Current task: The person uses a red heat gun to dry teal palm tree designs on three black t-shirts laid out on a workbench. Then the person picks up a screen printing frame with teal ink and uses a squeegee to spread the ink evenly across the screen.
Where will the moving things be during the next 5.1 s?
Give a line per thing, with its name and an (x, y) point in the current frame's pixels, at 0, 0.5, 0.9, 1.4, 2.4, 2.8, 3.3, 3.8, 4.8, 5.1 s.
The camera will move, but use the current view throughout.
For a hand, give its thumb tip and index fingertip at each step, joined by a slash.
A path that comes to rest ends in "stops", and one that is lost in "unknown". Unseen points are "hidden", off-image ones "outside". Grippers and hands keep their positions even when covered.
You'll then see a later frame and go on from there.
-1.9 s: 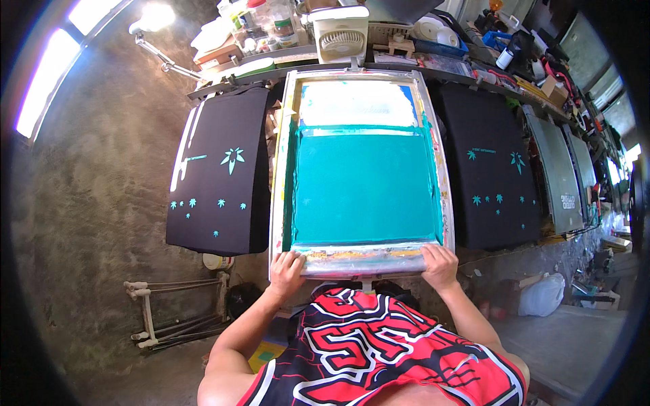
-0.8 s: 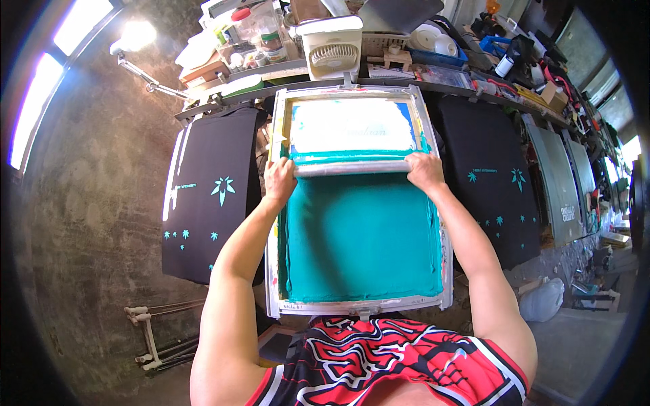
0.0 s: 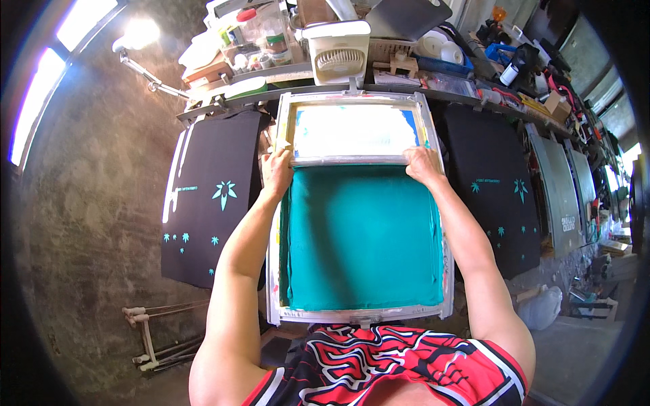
long metal squeegee: (349, 160) (345, 244) (369, 246) (367, 167) (359, 250) (356, 167) (361, 225) (360, 304) (364, 311) (362, 302)
left hand: (287, 164)/(292, 157) (290, 286)/(291, 279) (306, 275)/(308, 270) (304, 176)/(307, 168) (290, 243)/(292, 241) (292, 173)/(296, 168) (293, 229)/(295, 227) (295, 312)/(299, 304) (267, 309)/(266, 298) (271, 278)/(265, 274)
right hand: (415, 162)/(409, 160) (402, 205)/(395, 205) (435, 216)/(426, 213) (427, 168)/(419, 161) (430, 256)/(422, 248) (421, 172)/(414, 168) (426, 224)/(422, 221) (425, 304)/(422, 295) (444, 303)/(442, 287) (450, 271)/(451, 265)

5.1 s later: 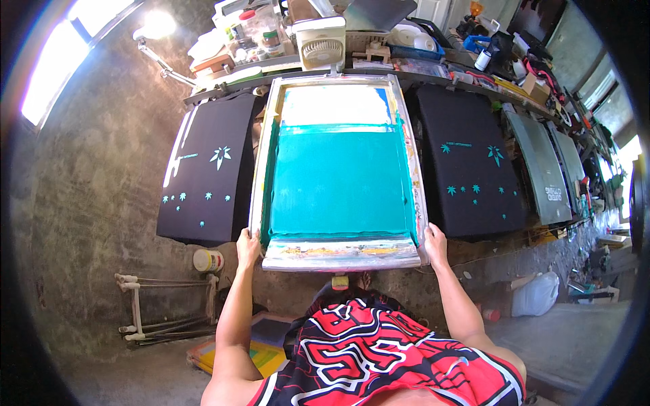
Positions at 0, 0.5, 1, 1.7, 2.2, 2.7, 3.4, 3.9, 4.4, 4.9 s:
screen printing frame with teal ink: (339, 162) (340, 164) (343, 162) (365, 159) stops
long metal squeegee: (340, 255) (342, 257) (346, 259) (349, 245) (350, 243) (351, 242) (352, 241) (342, 240) (353, 172) (358, 122)
left hand: (256, 231)/(251, 230) (258, 228)/(257, 234) (260, 231)/(262, 233) (282, 211)/(285, 216) (283, 212)/(286, 214) (286, 209)/(288, 214) (289, 208)/(286, 215) (296, 244)/(302, 234) (307, 174)/(310, 168) (312, 124)/(312, 121)
right hand: (427, 227)/(429, 224) (430, 222)/(427, 224) (432, 225)/(429, 228) (429, 230)/(429, 235) (429, 225)/(429, 227) (430, 225)/(431, 227) (430, 223)/(433, 225) (393, 255)/(390, 242) (405, 178)/(400, 170) (409, 130)/(407, 129)

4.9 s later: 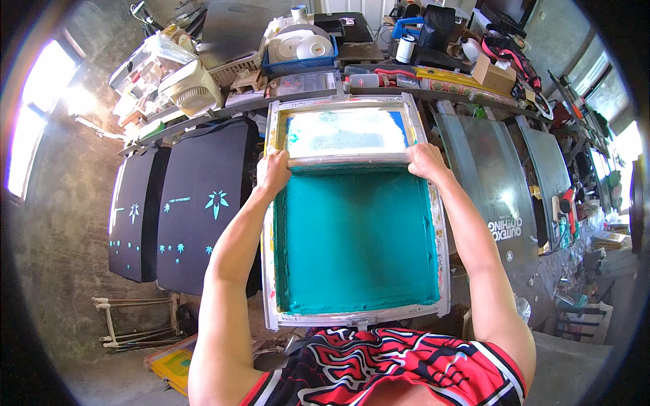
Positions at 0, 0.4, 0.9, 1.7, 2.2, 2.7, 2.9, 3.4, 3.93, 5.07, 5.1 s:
long metal squeegee: (348, 159) (352, 198) (359, 305) (354, 246) (348, 160) (354, 200) (359, 264) (362, 301) (355, 243) (340, 164) (340, 165)
left hand: (284, 167)/(284, 163) (286, 204)/(286, 200) (297, 314)/(297, 306) (290, 254)/(291, 246) (285, 166)/(286, 163) (289, 205)/(290, 203) (292, 269)/(292, 267) (293, 305)/(295, 300) (291, 251)/(290, 245) (279, 171)/(280, 167) (279, 175)/(280, 171)
right hand: (414, 164)/(411, 163) (417, 200)/(414, 197) (424, 298)/(421, 291) (419, 240)/(414, 233) (412, 160)/(410, 158) (418, 200)/(416, 199) (423, 260)/(420, 254) (429, 295)/(425, 288) (419, 239)/(414, 233) (403, 162)/(400, 161) (403, 162)/(400, 162)

